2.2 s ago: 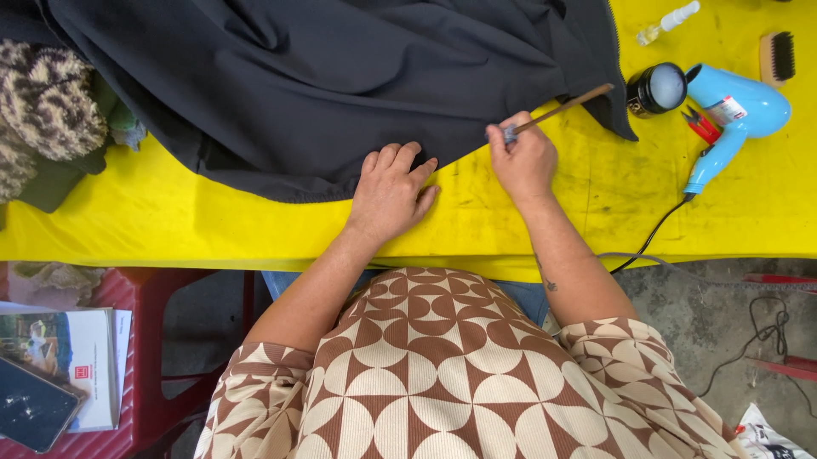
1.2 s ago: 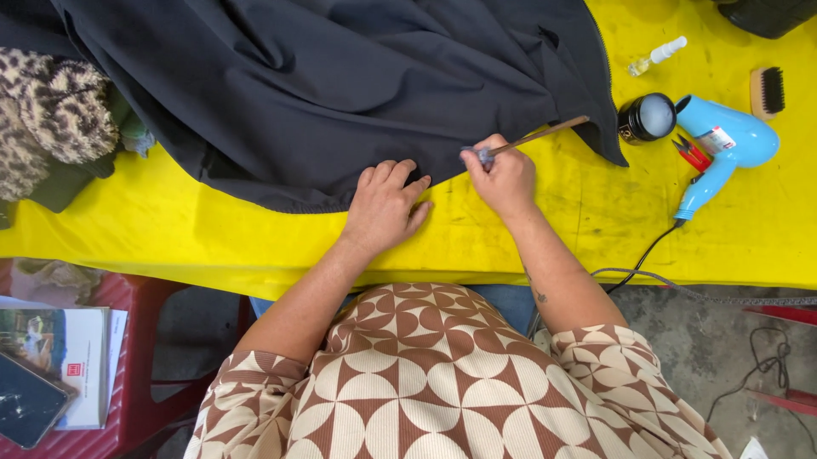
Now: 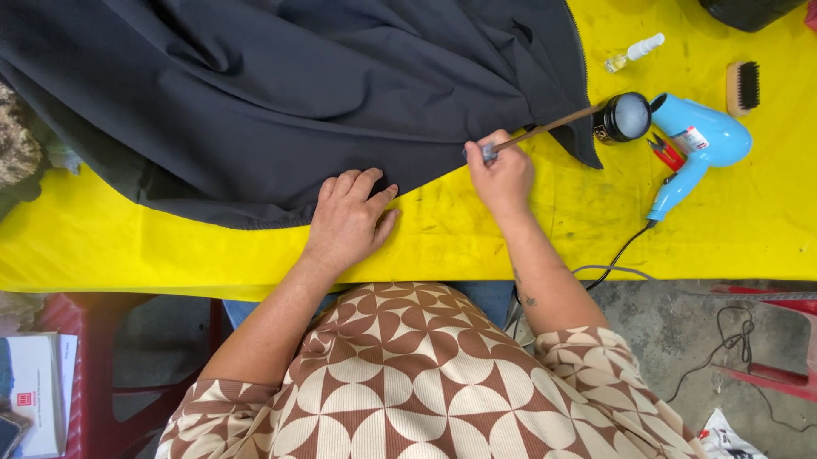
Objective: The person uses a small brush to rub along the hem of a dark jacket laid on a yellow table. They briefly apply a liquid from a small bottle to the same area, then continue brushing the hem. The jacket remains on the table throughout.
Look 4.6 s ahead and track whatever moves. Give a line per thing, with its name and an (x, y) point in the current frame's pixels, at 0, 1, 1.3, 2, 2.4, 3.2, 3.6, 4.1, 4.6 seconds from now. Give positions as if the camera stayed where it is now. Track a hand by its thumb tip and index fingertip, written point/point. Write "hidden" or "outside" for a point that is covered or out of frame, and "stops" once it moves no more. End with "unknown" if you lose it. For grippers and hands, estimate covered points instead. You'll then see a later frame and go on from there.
thin wooden stick brush with blue-grey tip: (541, 129) (543, 154) (573, 153) (527, 150) (506, 145) (517, 145) (372, 221) (411, 214) (516, 155)
dark grey fabric jacket: (281, 89) (303, 100) (303, 92) (297, 93) (297, 101) (297, 102) (296, 114) (297, 108) (296, 100)
left hand: (394, 209)/(393, 191) (392, 204)/(397, 195) (392, 203)/(397, 190) (392, 207)/(392, 199) (389, 206)/(389, 200) (359, 204)/(360, 194) (329, 218)/(333, 212) stops
right hand: (464, 147)/(476, 150) (469, 148)/(477, 146) (486, 140)/(490, 137) (448, 160)/(456, 155) (446, 158)/(457, 156) (449, 153)/(457, 148) (352, 216)/(357, 202) (365, 210)/(371, 200) (434, 161)/(439, 156)

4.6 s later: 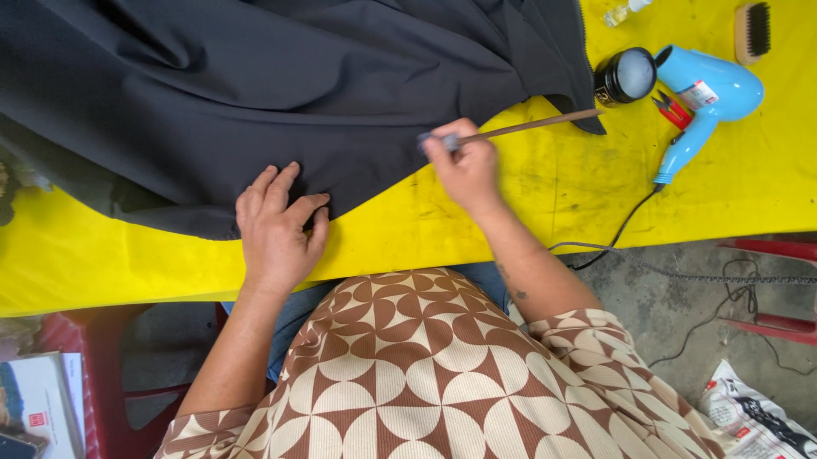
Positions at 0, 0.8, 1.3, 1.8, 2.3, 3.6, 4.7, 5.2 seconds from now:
thin wooden stick brush with blue-grey tip: (511, 129) (479, 137) (489, 141) (503, 121) (506, 123) (462, 166) (488, 149) (484, 140)
dark grey fabric jacket: (268, 89) (266, 78) (309, 41) (342, 30) (317, 21) (287, 56) (273, 23) (258, 11)
left hand: (321, 210)/(323, 203) (316, 205)/(311, 189) (425, 199)/(431, 170) (449, 214)/(439, 178) (447, 214)/(437, 178) (435, 213)/(419, 168) (438, 213)/(420, 168) (442, 212)/(425, 163)
right hand: (423, 143)/(429, 137) (431, 144)/(441, 137) (440, 146)/(448, 135) (475, 130)/(484, 133) (471, 133)/(484, 130) (438, 157)/(445, 152) (439, 152)/(450, 144) (459, 142)/(465, 136)

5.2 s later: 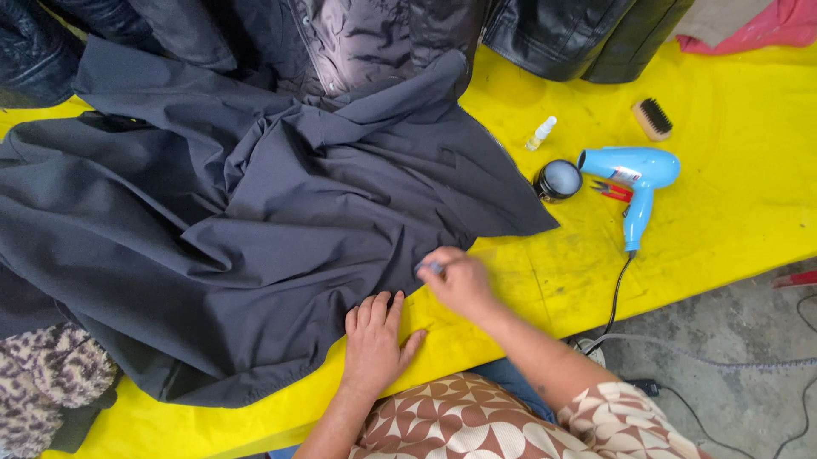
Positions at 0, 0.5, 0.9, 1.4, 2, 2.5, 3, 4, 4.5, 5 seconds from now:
thin wooden stick brush with blue-grey tip: (440, 265) (458, 258) (479, 254) (461, 249) (469, 244) (458, 258) (444, 275) (436, 271) (462, 237) (467, 244)
dark grey fabric jacket: (262, 229) (257, 231) (258, 233) (257, 230) (259, 232) (259, 233) (259, 233) (302, 215) (302, 219) (284, 227)
right hand: (420, 272)/(426, 266) (427, 270)/(430, 266) (447, 264)/(453, 264) (434, 264)/(441, 261) (436, 264)/(444, 263) (430, 272)/(438, 271) (421, 283)/(429, 280) (420, 276)/(425, 271) (435, 257)/(445, 253) (440, 257)/(448, 252)

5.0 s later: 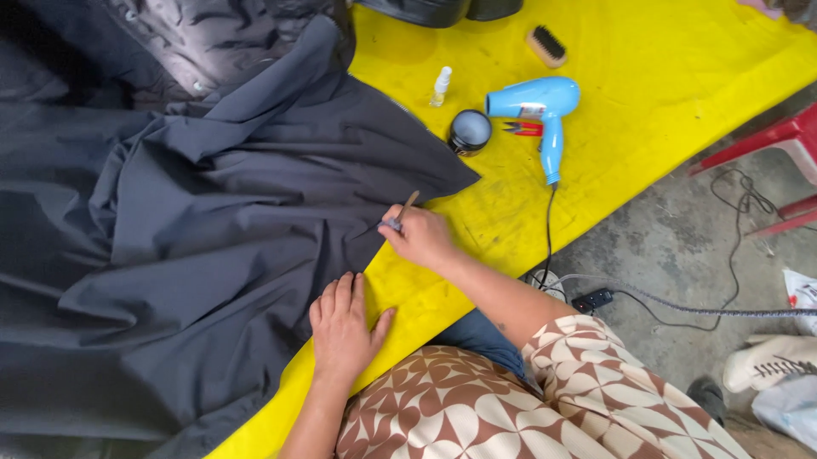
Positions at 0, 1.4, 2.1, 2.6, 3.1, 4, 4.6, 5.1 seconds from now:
thin wooden stick brush with blue-grey tip: (402, 212) (415, 201) (382, 254) (388, 246) (454, 168) (455, 188) (398, 295) (418, 258)
dark grey fabric jacket: (198, 249) (183, 275) (178, 272) (181, 269) (180, 268) (179, 264) (196, 282) (197, 285)
left hand: (391, 310)/(361, 277) (387, 310)/(359, 279) (386, 313)/(359, 280) (386, 313)/(358, 280) (384, 310)/(358, 281) (301, 331)/(290, 328) (350, 308)/(337, 291) (352, 309)/(338, 289)
right hand: (379, 232)/(386, 225) (377, 234)/(382, 228) (363, 262)/(367, 253) (364, 259)/(368, 250) (392, 204)/(391, 203) (402, 183)/(402, 172) (342, 287)/(341, 276) (373, 259)/(366, 253)

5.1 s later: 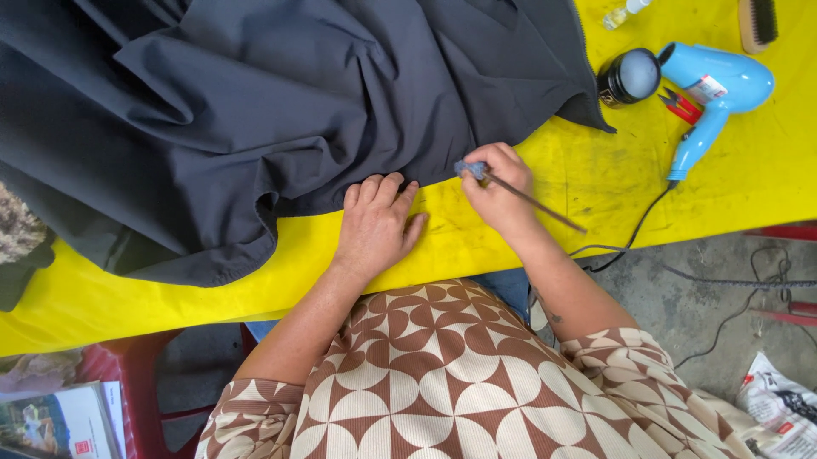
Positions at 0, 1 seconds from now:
thin wooden stick brush with blue-grey tip: (521, 196) (485, 184)
right hand: (467, 173)/(466, 162) (451, 177)/(455, 170)

